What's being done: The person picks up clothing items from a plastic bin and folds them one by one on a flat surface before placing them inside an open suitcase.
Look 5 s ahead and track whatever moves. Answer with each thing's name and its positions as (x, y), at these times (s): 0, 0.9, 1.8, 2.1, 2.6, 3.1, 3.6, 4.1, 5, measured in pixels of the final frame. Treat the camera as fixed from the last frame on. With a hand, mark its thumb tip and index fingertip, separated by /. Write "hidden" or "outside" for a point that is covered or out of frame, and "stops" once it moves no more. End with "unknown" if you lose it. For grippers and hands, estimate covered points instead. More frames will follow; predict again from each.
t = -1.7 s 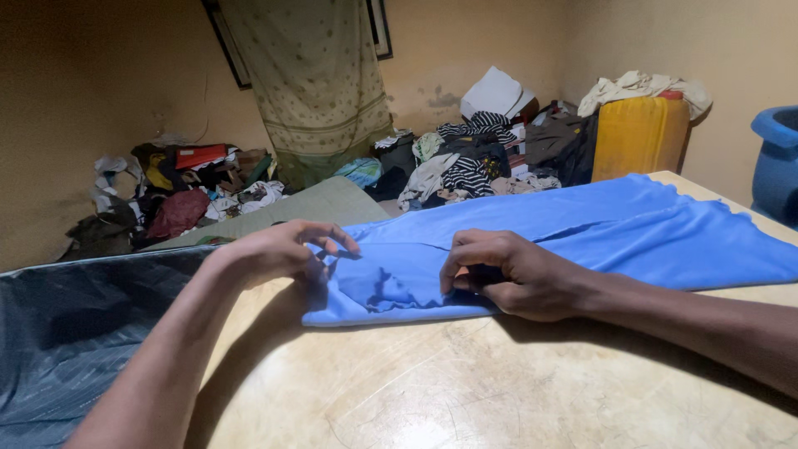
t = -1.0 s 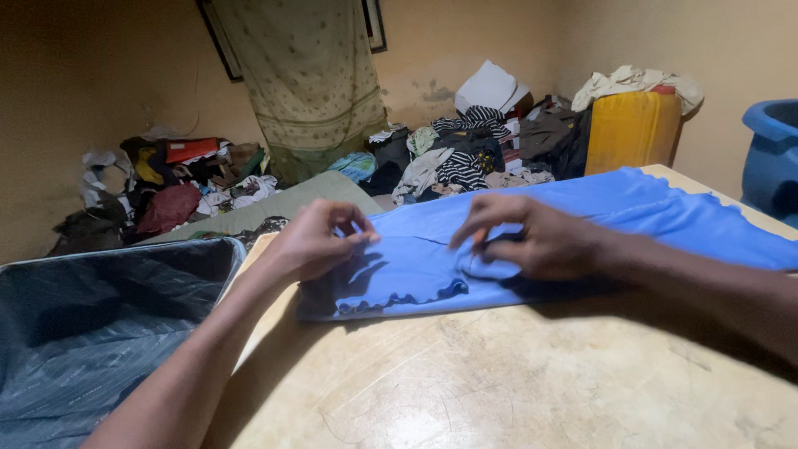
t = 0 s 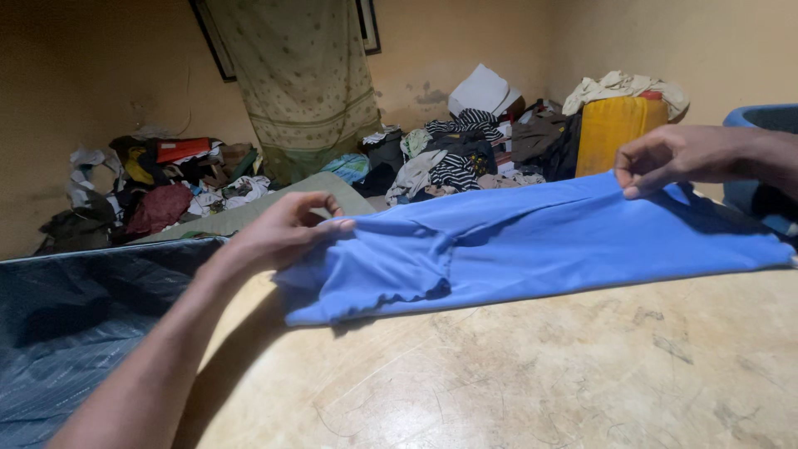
blue ruffle-edged shirt: (530, 246) (520, 248) (519, 276) (510, 255) (496, 227) (500, 231) (518, 224) (518, 224) (535, 223)
left hand: (351, 225)/(341, 231) (412, 269)/(407, 231) (309, 218)/(301, 221) (294, 189)/(288, 196) (286, 204)/(287, 187) (339, 258)/(325, 240) (336, 255)/(329, 236) (317, 261)/(298, 247) (421, 199)/(406, 182)
right hand: (625, 199)/(632, 191) (574, 221)/(564, 174) (625, 172)/(625, 162) (628, 144)/(626, 148) (688, 134)/(683, 136) (654, 203)/(652, 195) (422, 246)/(415, 227) (434, 252)/(407, 238) (438, 197)/(437, 181)

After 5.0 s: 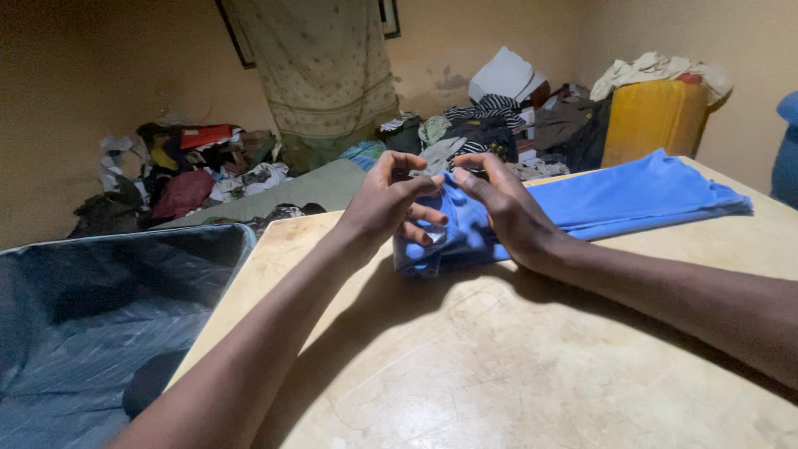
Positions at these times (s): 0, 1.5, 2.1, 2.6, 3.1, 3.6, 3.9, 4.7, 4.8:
blue ruffle-edged shirt: (555, 212) (574, 202) (569, 201) (551, 203) (498, 217) (490, 221) (481, 222) (467, 221) (468, 220)
left hand: (435, 186)/(420, 168) (424, 255)/(430, 233) (428, 224)/(395, 257) (434, 205)/(434, 217) (493, 277)/(485, 208) (463, 262)/(468, 219) (438, 245)/(449, 231) (424, 206)/(429, 180) (424, 207)/(433, 172)
right hand: (453, 184)/(452, 167) (466, 216)/(458, 199) (479, 209)/(463, 185) (463, 242)/(453, 213) (501, 213)/(502, 204) (494, 213)/(486, 193) (503, 211)/(488, 182) (465, 244)/(452, 223) (470, 245)/(462, 223)

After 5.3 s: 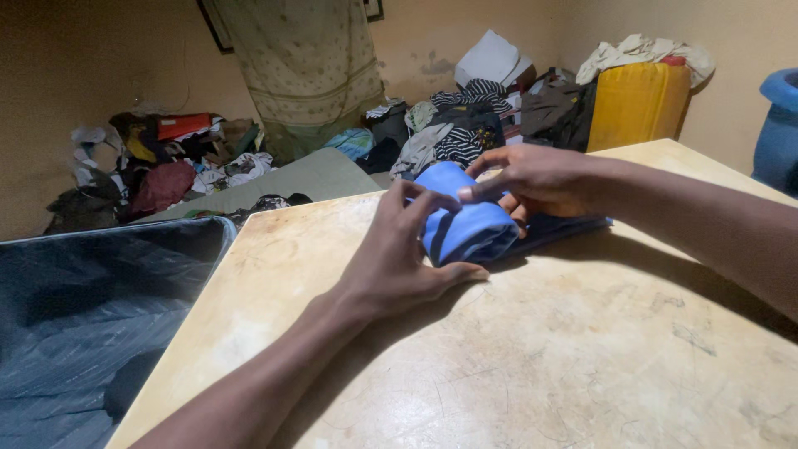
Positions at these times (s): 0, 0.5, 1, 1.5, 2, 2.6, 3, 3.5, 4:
blue ruffle-edged shirt: (468, 218) (463, 203) (448, 215) (453, 210) (475, 212) (483, 229) (317, 261) (109, 380) (53, 376)
left hand: (474, 267)/(451, 207) (431, 236)/(432, 200) (451, 213)/(412, 221) (419, 232)/(404, 166) (436, 253)/(466, 181) (478, 255)/(471, 230) (268, 306)/(274, 269) (61, 381)/(117, 374) outside/(49, 363)
right hand: (466, 186)/(468, 185) (479, 192)/(471, 172) (477, 211)/(467, 191) (484, 202)/(486, 186) (517, 194)/(489, 180) (481, 209)/(462, 201) (328, 262)/(340, 227) (86, 380)/(152, 334) (74, 360)/(82, 316)

